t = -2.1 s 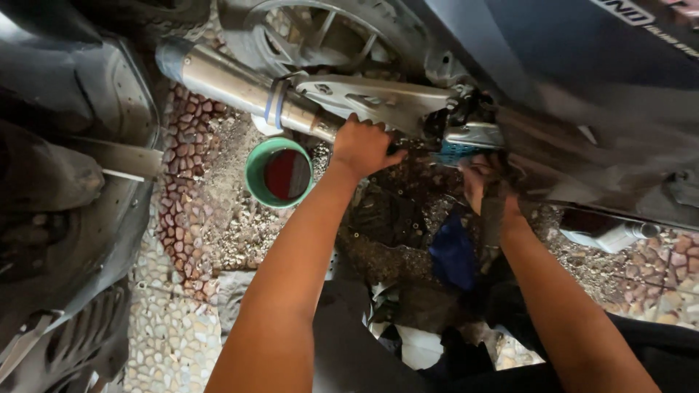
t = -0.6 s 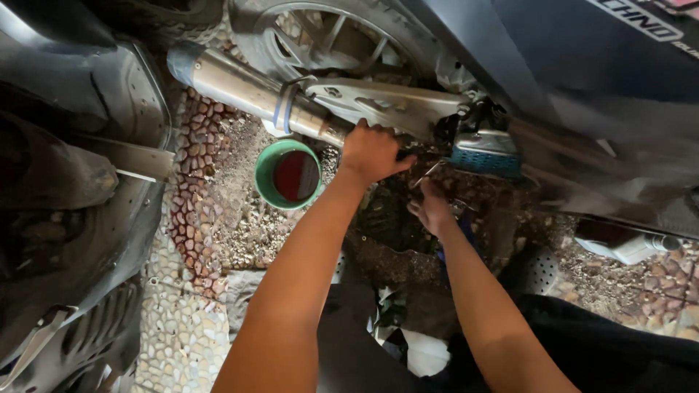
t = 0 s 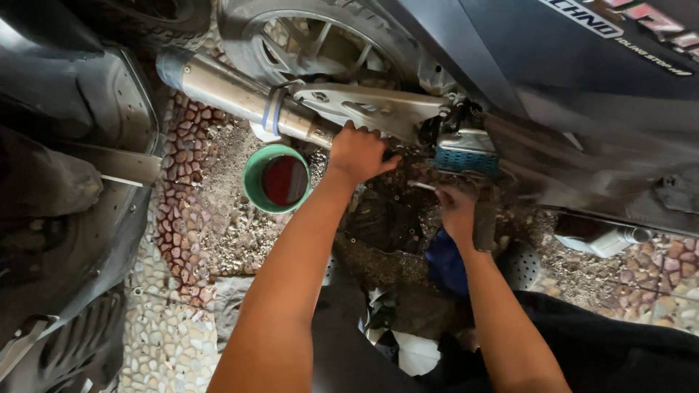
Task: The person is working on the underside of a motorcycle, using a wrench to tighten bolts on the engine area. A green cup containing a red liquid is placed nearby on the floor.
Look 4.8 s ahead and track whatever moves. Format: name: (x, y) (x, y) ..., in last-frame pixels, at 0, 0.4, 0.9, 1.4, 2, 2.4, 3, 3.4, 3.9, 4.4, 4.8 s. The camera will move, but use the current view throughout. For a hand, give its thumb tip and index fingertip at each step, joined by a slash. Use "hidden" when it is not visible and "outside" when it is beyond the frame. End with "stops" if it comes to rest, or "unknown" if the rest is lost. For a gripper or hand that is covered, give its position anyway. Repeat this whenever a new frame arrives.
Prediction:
silver wrench: (430, 188) (449, 168) (450, 168) (416, 175) (452, 183) (451, 170) (444, 174) (414, 177) (441, 184) (448, 170) (446, 174)
right hand: (437, 192)/(440, 187) (453, 174)/(456, 173) (455, 176)/(457, 180) (417, 179)/(420, 181) (456, 193)/(457, 188) (458, 178)/(459, 172) (447, 184)/(450, 187) (407, 181)/(392, 191) (454, 194)/(453, 190) (456, 177)/(459, 177) (448, 178)/(450, 187)

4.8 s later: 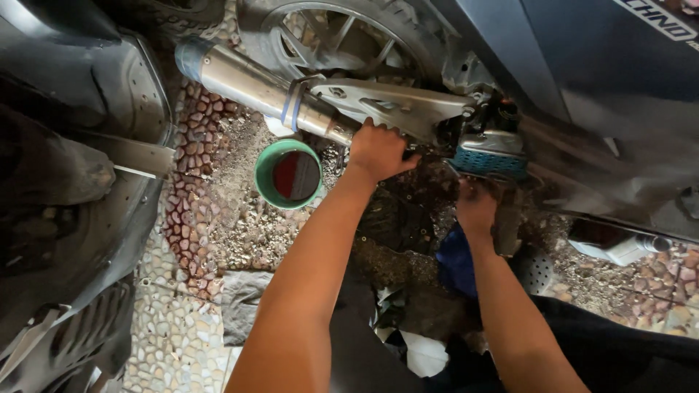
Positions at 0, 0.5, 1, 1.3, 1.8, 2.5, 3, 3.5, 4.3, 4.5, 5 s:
silver wrench: (460, 175) (426, 173) (460, 182) (462, 170) (464, 171) (428, 171) (453, 181) (464, 167) (423, 173) (436, 177) (459, 171)
right hand: (462, 178)/(463, 188) (419, 176)/(399, 185) (469, 193)/(469, 189) (473, 175)/(476, 181) (469, 179)/(476, 178) (422, 176)/(402, 180) (458, 186)/(460, 179) (467, 174)/(467, 175) (417, 176)/(396, 177) (427, 186)/(414, 189) (463, 179)/(465, 173)

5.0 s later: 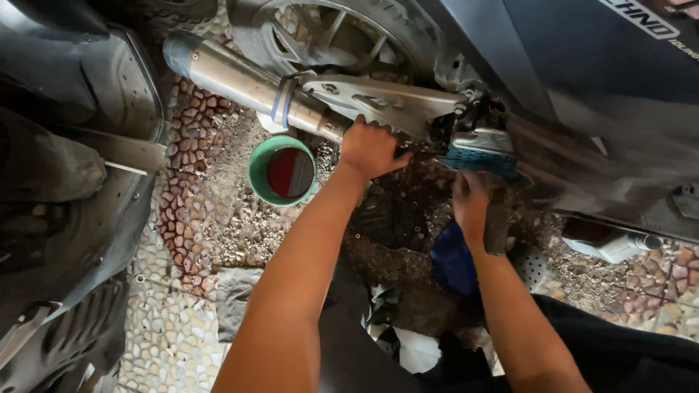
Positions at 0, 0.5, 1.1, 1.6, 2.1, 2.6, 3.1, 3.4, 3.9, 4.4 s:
silver wrench: (453, 168) (456, 164) (423, 175) (442, 185) (457, 165) (457, 169) (424, 171) (431, 180) (458, 172) (459, 168)
right hand: (458, 176)/(460, 171) (468, 169)/(470, 167) (420, 177)/(425, 174) (449, 195)/(449, 189) (461, 173)/(465, 169) (464, 172)/(464, 179) (418, 174)/(400, 180) (432, 192)/(435, 188) (461, 179)/(461, 175) (468, 175)/(480, 180)

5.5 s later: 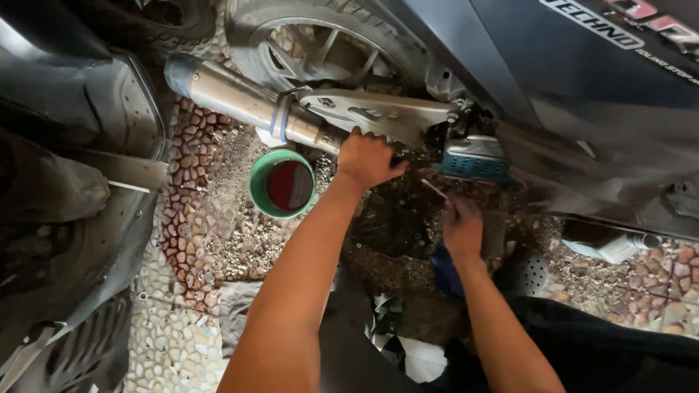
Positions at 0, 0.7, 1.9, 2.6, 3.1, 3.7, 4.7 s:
silver wrench: (438, 192) (454, 172) (444, 186) (450, 175) (449, 178) (408, 189) (452, 174)
right hand: (450, 201)/(450, 195) (466, 176)/(472, 179) (452, 196)/(454, 191) (462, 179)/(465, 176) (451, 185)/(459, 185) (407, 194)/(393, 201) (464, 182)/(478, 195)

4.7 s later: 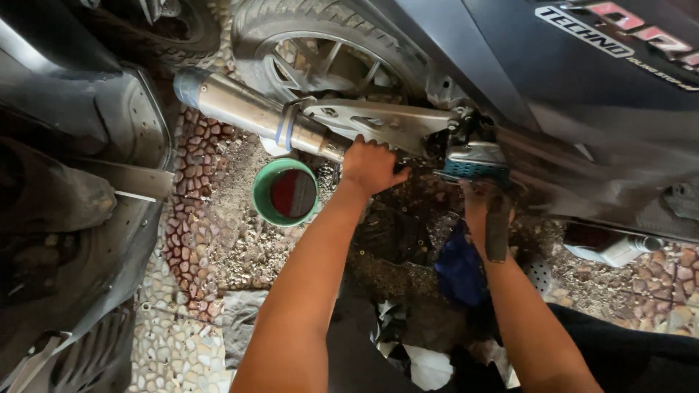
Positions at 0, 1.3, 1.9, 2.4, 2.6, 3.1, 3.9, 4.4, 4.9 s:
silver wrench: (453, 178) (431, 193) (463, 206) (499, 204) (513, 204) hidden hidden hidden hidden
left hand: (407, 175)/(380, 165) (408, 176)/(381, 165) (404, 174)/(378, 161) (404, 168)/(396, 154) (435, 152)/(432, 133) (455, 147)/(455, 130) (453, 146)/(446, 131) (454, 147)/(458, 133) (447, 148)/(464, 131)
right hand: (465, 185)/(479, 198) (440, 194)/(440, 179) (460, 207)/(468, 186) (488, 200)/(497, 190) (504, 196)/(508, 190) (519, 185)/(511, 175) (512, 182)/(508, 176) (470, 218)/(478, 212) (486, 205)/(493, 193)

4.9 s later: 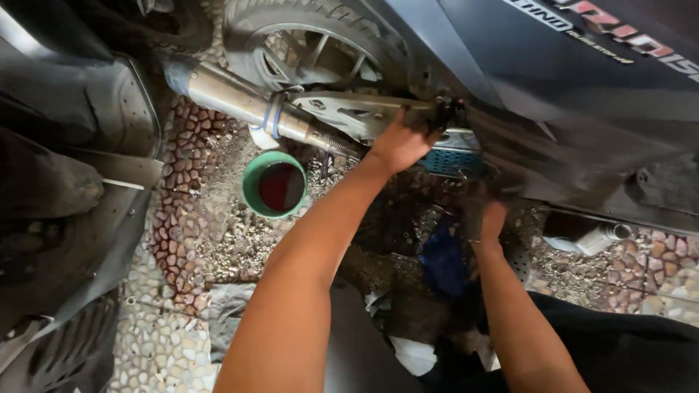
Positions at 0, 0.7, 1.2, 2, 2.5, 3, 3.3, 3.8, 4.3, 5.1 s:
silver wrench: hidden (455, 202) (438, 189) (409, 174) (402, 168) (406, 167) (399, 179) (389, 227) (395, 206) (400, 194)
left hand: (425, 139)/(441, 123) (358, 148)/(366, 138) (374, 186)/(369, 180) (381, 168)/(377, 162) (377, 167)/(372, 160) (383, 166)/(379, 159) (382, 163)/(379, 156) (392, 161)/(390, 155) (395, 159)/(392, 152) (400, 161)/(397, 150)
right hand: (465, 196)/(472, 185) (480, 199)/(474, 183) (484, 200)/(469, 178) (459, 178)/(455, 183) (458, 174)/(460, 174) (458, 175)/(466, 176) (429, 191)/(426, 197) (418, 242)/(418, 236) (427, 229)/(425, 222) (419, 244)/(422, 229)

